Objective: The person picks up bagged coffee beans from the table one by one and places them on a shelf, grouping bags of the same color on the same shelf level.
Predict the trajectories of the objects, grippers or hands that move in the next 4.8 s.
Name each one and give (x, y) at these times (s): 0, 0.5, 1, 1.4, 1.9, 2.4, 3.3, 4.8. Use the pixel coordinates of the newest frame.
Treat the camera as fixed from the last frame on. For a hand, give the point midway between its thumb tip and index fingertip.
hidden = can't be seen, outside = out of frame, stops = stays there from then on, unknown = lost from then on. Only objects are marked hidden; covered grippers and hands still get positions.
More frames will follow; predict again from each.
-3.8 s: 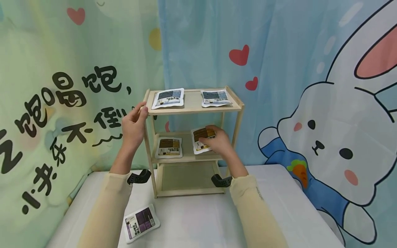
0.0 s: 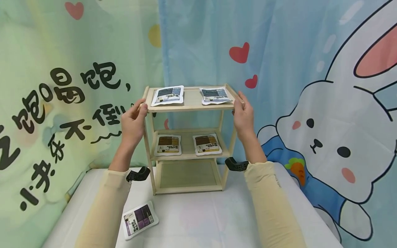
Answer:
purple and white coffee bag: (140, 220) (140, 220) (140, 220) (140, 220) (141, 219) (149, 221) (174, 191) (176, 176)
left hand: (163, 104) (154, 128) (154, 174) (160, 203) (162, 214) (170, 202) (190, 177) (189, 165)

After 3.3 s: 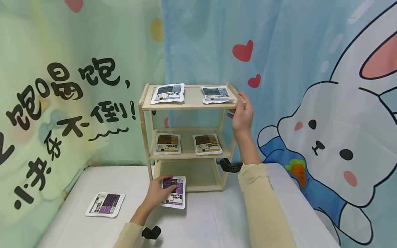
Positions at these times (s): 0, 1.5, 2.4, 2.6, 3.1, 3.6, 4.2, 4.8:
purple and white coffee bag: (173, 192) (175, 175) stops
left hand: (189, 177) (189, 165) (194, 172) (192, 180) (174, 197) (145, 201) (130, 201) (127, 198)

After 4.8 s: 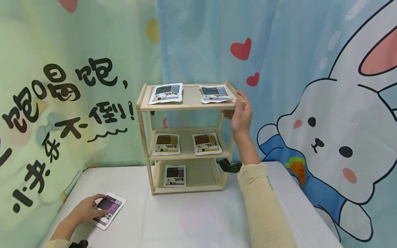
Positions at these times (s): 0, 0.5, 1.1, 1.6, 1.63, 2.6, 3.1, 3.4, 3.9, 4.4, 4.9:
purple and white coffee bag: (107, 209) (111, 212) (125, 212) (135, 213) (136, 213) (158, 204) (168, 199) (172, 196) (179, 189) (187, 182) (193, 176)
left hand: (127, 199) (134, 198) (146, 198) (155, 198) (155, 198) (176, 190) (184, 187) (188, 184) (195, 178) (202, 171) (208, 166)

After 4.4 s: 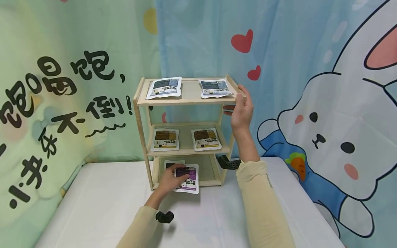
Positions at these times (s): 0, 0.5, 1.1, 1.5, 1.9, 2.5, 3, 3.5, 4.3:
purple and white coffee bag: (186, 178) (193, 172) (202, 170) stops
left hand: (201, 167) (207, 162) (216, 160) (218, 161) (218, 161) (216, 163) (212, 164) (206, 168) (188, 188)

